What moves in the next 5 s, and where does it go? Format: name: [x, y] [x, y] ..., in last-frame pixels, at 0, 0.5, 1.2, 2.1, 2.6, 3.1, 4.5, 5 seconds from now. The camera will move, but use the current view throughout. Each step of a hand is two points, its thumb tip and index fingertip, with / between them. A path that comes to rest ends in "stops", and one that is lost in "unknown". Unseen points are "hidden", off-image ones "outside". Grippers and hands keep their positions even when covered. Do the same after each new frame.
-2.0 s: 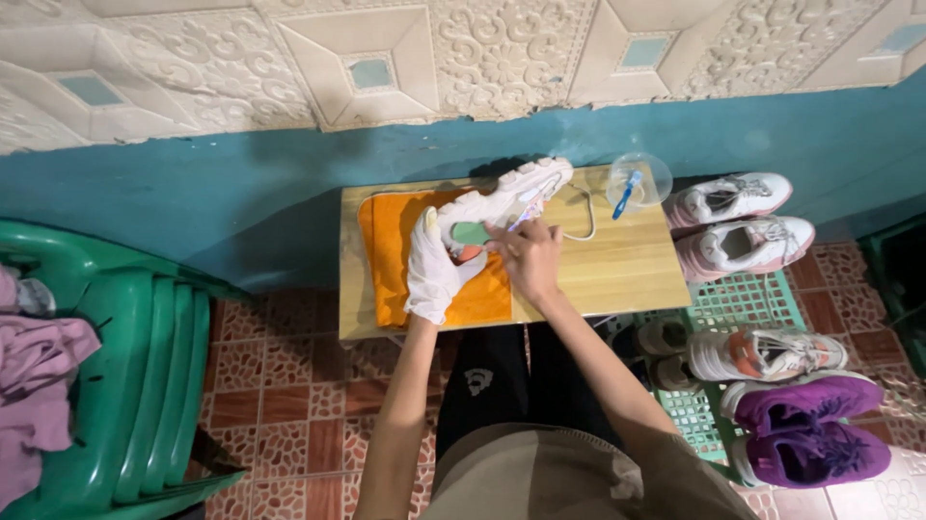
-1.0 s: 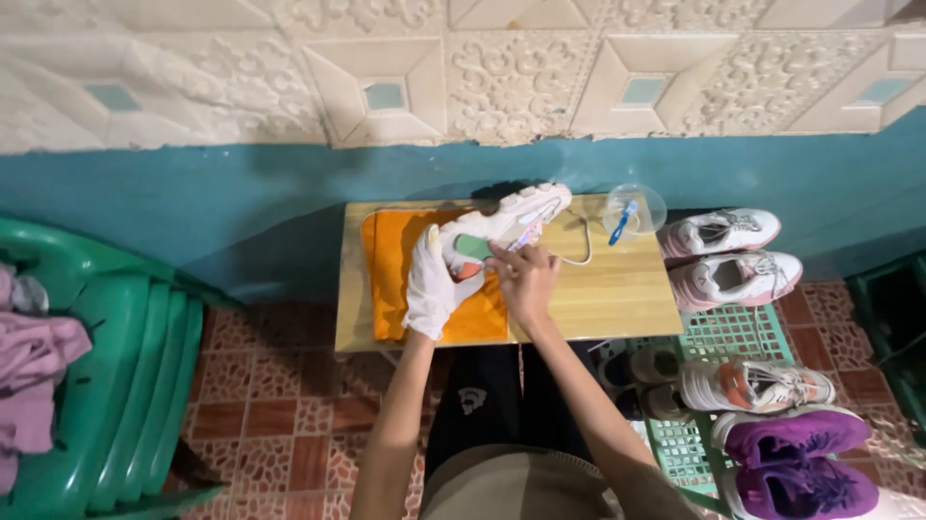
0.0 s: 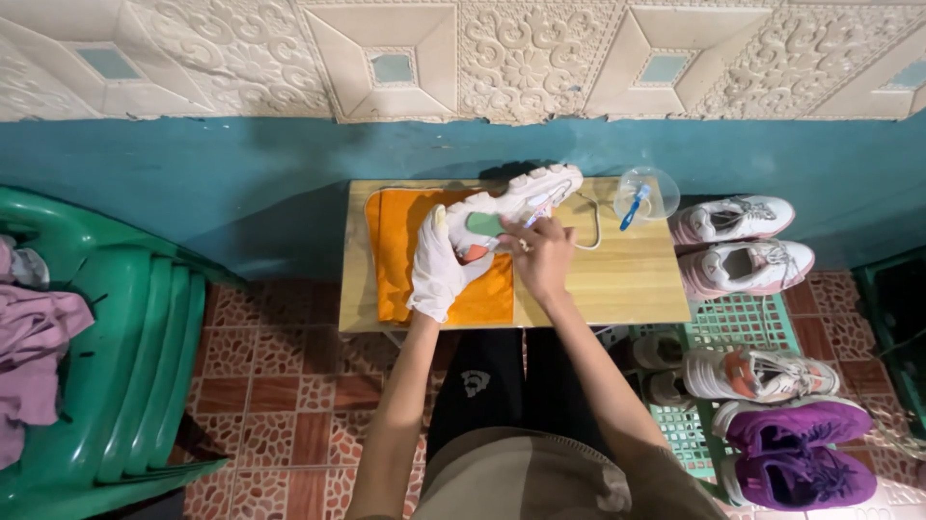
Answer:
green scrub brush: [492, 225] [487, 225] [472, 248] [487, 239] [476, 222] [461, 215] [484, 205] [497, 226]
left hand: [491, 255]/[441, 212] [490, 256]/[441, 212] [487, 258]/[443, 212] [493, 257]/[443, 209] [492, 255]/[441, 210] [482, 255]/[461, 239] [489, 250]/[443, 211] [491, 257]/[441, 211]
right hand: [497, 239]/[502, 226] [496, 237]/[500, 230] [476, 257]/[484, 246] [492, 248]/[501, 238] [483, 230]/[490, 224] [472, 225]/[476, 220] [489, 216]/[494, 206] [504, 240]/[510, 227]

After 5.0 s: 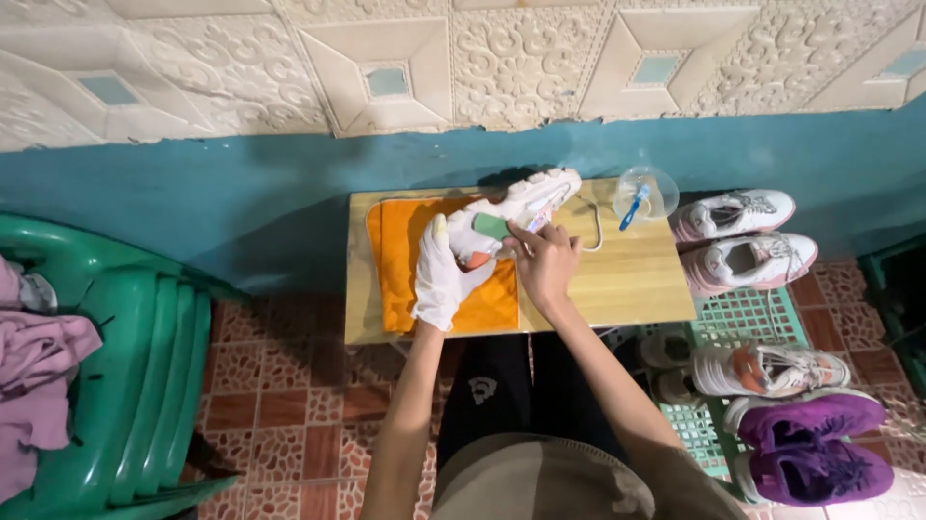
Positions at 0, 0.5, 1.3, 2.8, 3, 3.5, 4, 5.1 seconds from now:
green scrub brush: [498, 228] [511, 226] [492, 201] [528, 206] [511, 220] [513, 233] [514, 235] [481, 228]
right hand: [505, 242]/[511, 229] [517, 240]/[524, 226] [493, 214]/[502, 203] [531, 228]/[531, 214] [514, 246]/[513, 230] [514, 254]/[514, 242] [514, 256]/[514, 244] [486, 252]/[485, 242]

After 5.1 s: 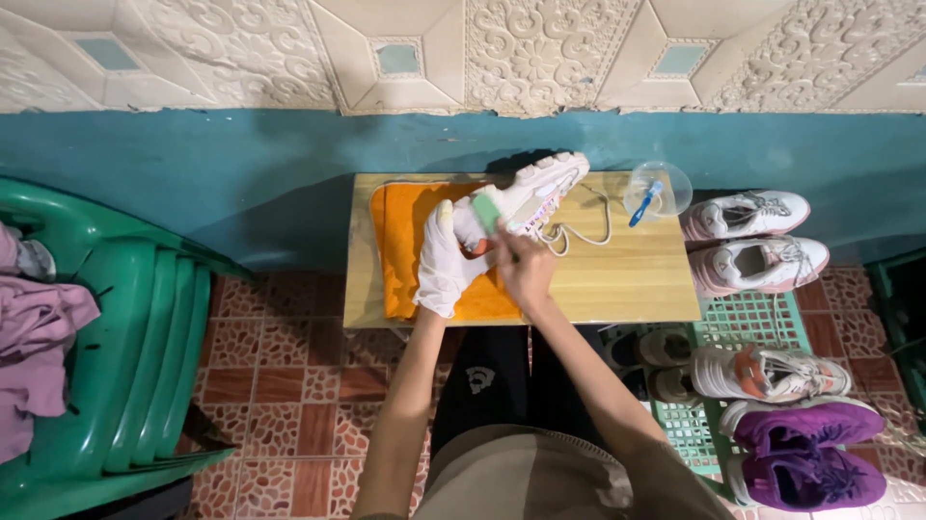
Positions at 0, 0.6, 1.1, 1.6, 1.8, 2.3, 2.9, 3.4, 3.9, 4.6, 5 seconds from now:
green scrub brush: [489, 217] [481, 237] [483, 227] [473, 234] [477, 208] [481, 213] [471, 203] [479, 197] [499, 187] [470, 208] [489, 182]
right hand: [492, 241]/[492, 231] [493, 251]/[491, 249] [490, 242]/[499, 232] [476, 239]/[482, 230] [482, 214]/[491, 206] [485, 219]/[498, 211] [478, 211]/[484, 202] [488, 207]/[493, 202] [507, 199]/[510, 190] [478, 220]/[481, 212] [496, 195]/[499, 186]

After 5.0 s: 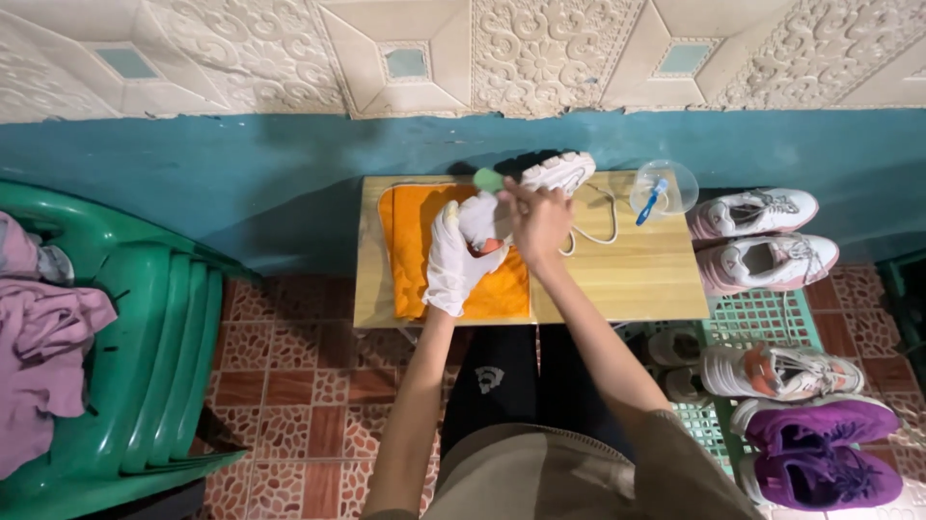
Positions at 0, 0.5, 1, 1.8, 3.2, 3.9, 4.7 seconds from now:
green scrub brush: [495, 183] [512, 179] [501, 191] [497, 207] [513, 227] [518, 203] [490, 213]
right hand: [502, 195]/[505, 187] [517, 189]/[520, 182] [511, 205]/[512, 194] [503, 221]/[506, 210] [517, 238]/[526, 230] [528, 211]/[531, 204] [498, 223]/[502, 216]

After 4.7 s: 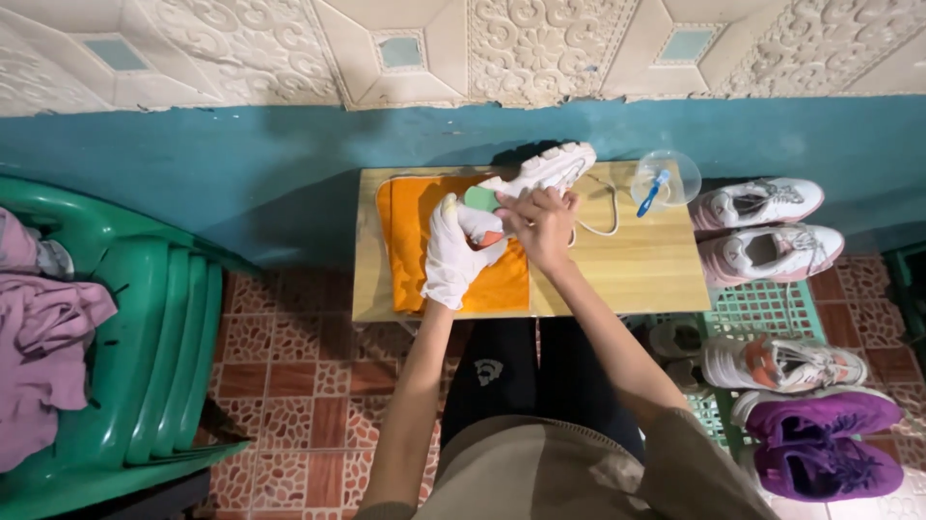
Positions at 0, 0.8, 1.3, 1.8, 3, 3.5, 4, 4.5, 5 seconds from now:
green scrub brush: [489, 202] [504, 226] [505, 230] [508, 215] [486, 204] [493, 186] [482, 190] [490, 227] [688, 157]
left hand: [507, 242]/[452, 194] [509, 243]/[453, 195] [507, 244]/[452, 195] [508, 242]/[453, 195] [506, 240]/[452, 194] [506, 239]/[453, 194] [500, 237]/[457, 193] [498, 242]/[454, 192] [534, 231]/[489, 165]
right hand: [497, 213]/[501, 206] [512, 235]/[520, 228] [517, 242]/[521, 238] [512, 231]/[519, 218] [491, 219]/[496, 209] [500, 200]/[507, 193] [488, 206]/[493, 201] [497, 238]/[501, 230] [695, 173]/[707, 163]

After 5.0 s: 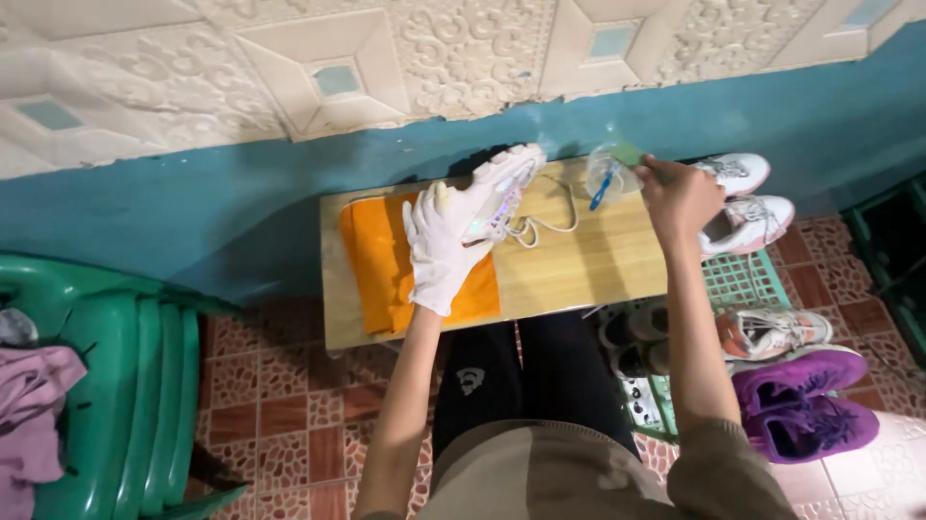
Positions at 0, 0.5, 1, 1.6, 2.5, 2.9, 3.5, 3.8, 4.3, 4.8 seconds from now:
white chunky sneaker: [485, 198] [492, 199] [473, 228] [457, 236] stops
green scrub brush: [631, 156] [624, 170] [631, 167] [635, 170] [588, 179] [494, 206] [486, 221] [496, 199] [490, 197] [483, 198]
left hand: [494, 243]/[440, 185] [482, 233]/[458, 171] [465, 267]/[437, 202] [458, 290]/[425, 211] [470, 270]/[442, 215] [463, 265]/[442, 219] [464, 268]/[444, 221] [464, 271]/[443, 220] [467, 270]/[434, 202] [472, 266]/[434, 199]
right hand: [639, 170]/[650, 160] [629, 176]/[630, 170] [635, 176]/[640, 171] [639, 181]/[650, 176] [613, 197]/[605, 199] [499, 222]/[506, 213] [489, 238]/[496, 227] [499, 216]/[504, 205] [495, 214]/[499, 207] [485, 214]/[494, 205]

